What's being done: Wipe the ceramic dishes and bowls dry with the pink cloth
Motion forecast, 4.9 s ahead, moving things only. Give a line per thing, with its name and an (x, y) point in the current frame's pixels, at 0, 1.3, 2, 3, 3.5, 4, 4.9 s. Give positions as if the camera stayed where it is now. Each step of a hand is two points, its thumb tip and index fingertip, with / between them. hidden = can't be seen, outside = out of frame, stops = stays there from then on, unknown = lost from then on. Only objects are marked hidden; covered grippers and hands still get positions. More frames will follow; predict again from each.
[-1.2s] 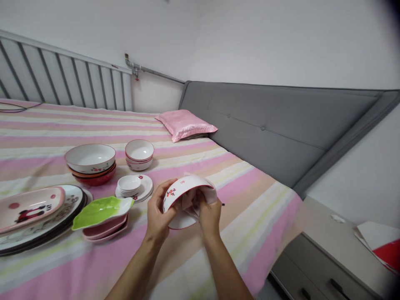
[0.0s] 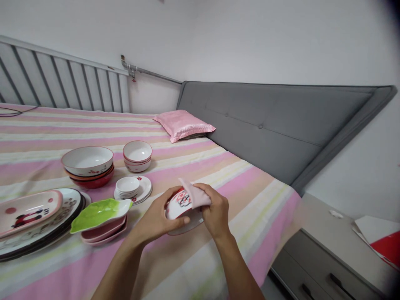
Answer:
white ceramic bowl with red base and floral pattern: (185, 207) (186, 206) (181, 197) (176, 197) (180, 198) (188, 199) (192, 203)
pink cloth: (196, 195) (205, 193) (184, 201) (212, 204) (196, 191) (204, 197) (204, 212)
left hand: (190, 218)/(187, 189) (183, 220)/(185, 187) (170, 202)/(163, 183) (169, 190)/(160, 186) (183, 194)/(174, 190) (187, 196)/(177, 192) (186, 197)/(179, 191)
right hand: (206, 204)/(194, 186) (206, 201)/(197, 184) (186, 195)/(183, 197) (215, 191)/(224, 186) (188, 196)/(196, 184) (185, 200)/(189, 188) (186, 215)/(172, 211)

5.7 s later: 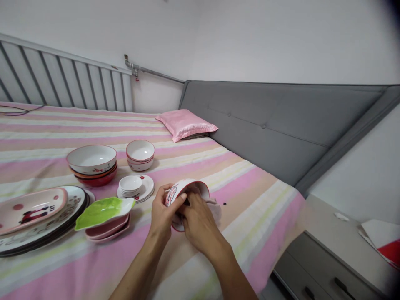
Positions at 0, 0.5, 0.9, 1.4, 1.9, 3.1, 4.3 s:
white ceramic bowl with red base and floral pattern: (187, 197) (182, 195) (182, 196) (176, 193) (173, 191) hidden (204, 218)
pink cloth: (212, 209) (210, 205) (209, 204) (192, 198) (171, 219) (178, 191) (212, 194)
left hand: (185, 194)/(176, 186) (177, 191)/(170, 185) (182, 192)/(172, 186) (178, 192)/(165, 183) (171, 187)/(158, 182) (184, 199)/(173, 183) (202, 233)/(207, 198)
right hand: (182, 212)/(170, 205) (170, 212)/(163, 196) (176, 211)/(174, 191) (175, 213)/(173, 201) (164, 233)/(160, 209) (179, 201)/(174, 187) (207, 192)/(200, 189)

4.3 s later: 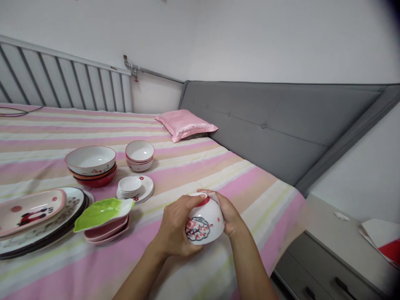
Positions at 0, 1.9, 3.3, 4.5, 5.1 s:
white ceramic bowl with red base and floral pattern: (204, 219) (204, 200) (178, 200) (185, 214) (190, 222)
pink cloth: (211, 195) (224, 191) (195, 195) (198, 204) (203, 207)
right hand: (206, 193)/(199, 190) (223, 184)/(216, 179) (197, 199)/(205, 176) (198, 192)/(190, 184) (198, 191)/(203, 206)

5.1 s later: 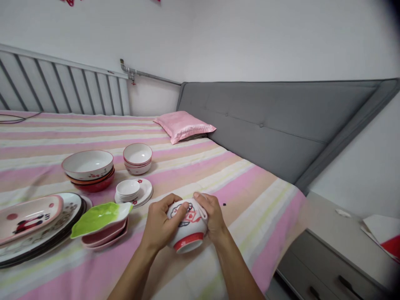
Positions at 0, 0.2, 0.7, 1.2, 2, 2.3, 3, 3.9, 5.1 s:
white ceramic bowl with red base and floral pattern: (187, 225) (189, 223) (187, 206) (183, 207) (180, 212) (184, 210) (186, 201) (180, 201) (185, 206)
pink cloth: (201, 209) (203, 210) (208, 211) (200, 208) (187, 205) (199, 203) hidden (192, 198) (204, 217)
left hand: (187, 203)/(185, 208) (177, 196)/(178, 206) (167, 195)/(172, 193) (162, 192)/(169, 204) (172, 194)/(172, 212) (169, 192)/(171, 195) (173, 194)/(184, 187) (194, 230)/(195, 237) (161, 191)/(181, 184)

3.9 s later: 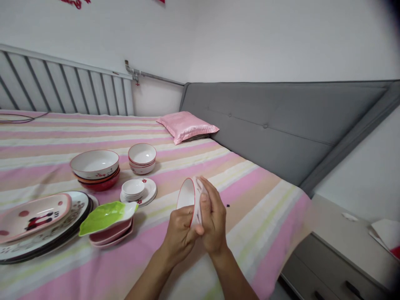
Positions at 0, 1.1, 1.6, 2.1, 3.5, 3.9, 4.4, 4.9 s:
white ceramic bowl with red base and floral pattern: (188, 201) (192, 206) (184, 204) (182, 203) (181, 203) (184, 204) (178, 201) (184, 205)
pink cloth: (199, 198) (211, 217) (206, 220) (202, 221) (202, 221) (204, 223) (202, 226) (203, 222)
left hand: (203, 230)/(203, 237) (168, 190)/(187, 184) (161, 188)/(186, 181) (161, 187)/(181, 181) (163, 188)/(181, 182) (167, 189)/(181, 183) (159, 187)/(174, 180) (168, 190)/(183, 184)
right hand: (206, 196)/(200, 179) (215, 184)/(205, 179) (206, 199)/(204, 176) (198, 204)/(202, 178) (200, 202)/(193, 196) (208, 196)/(202, 190) (202, 207)/(194, 202) (208, 197)/(201, 191)

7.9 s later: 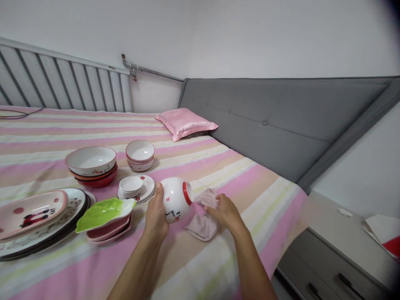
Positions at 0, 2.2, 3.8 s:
white ceramic bowl with red base and floral pattern: (175, 199) hidden (191, 202)
pink cloth: (204, 217) (183, 195) hidden
left hand: (162, 183)/(171, 185) (179, 191)/(184, 198) (178, 204)/(184, 223)
right hand: (208, 206)/(216, 198) (179, 204)/(179, 183) unknown

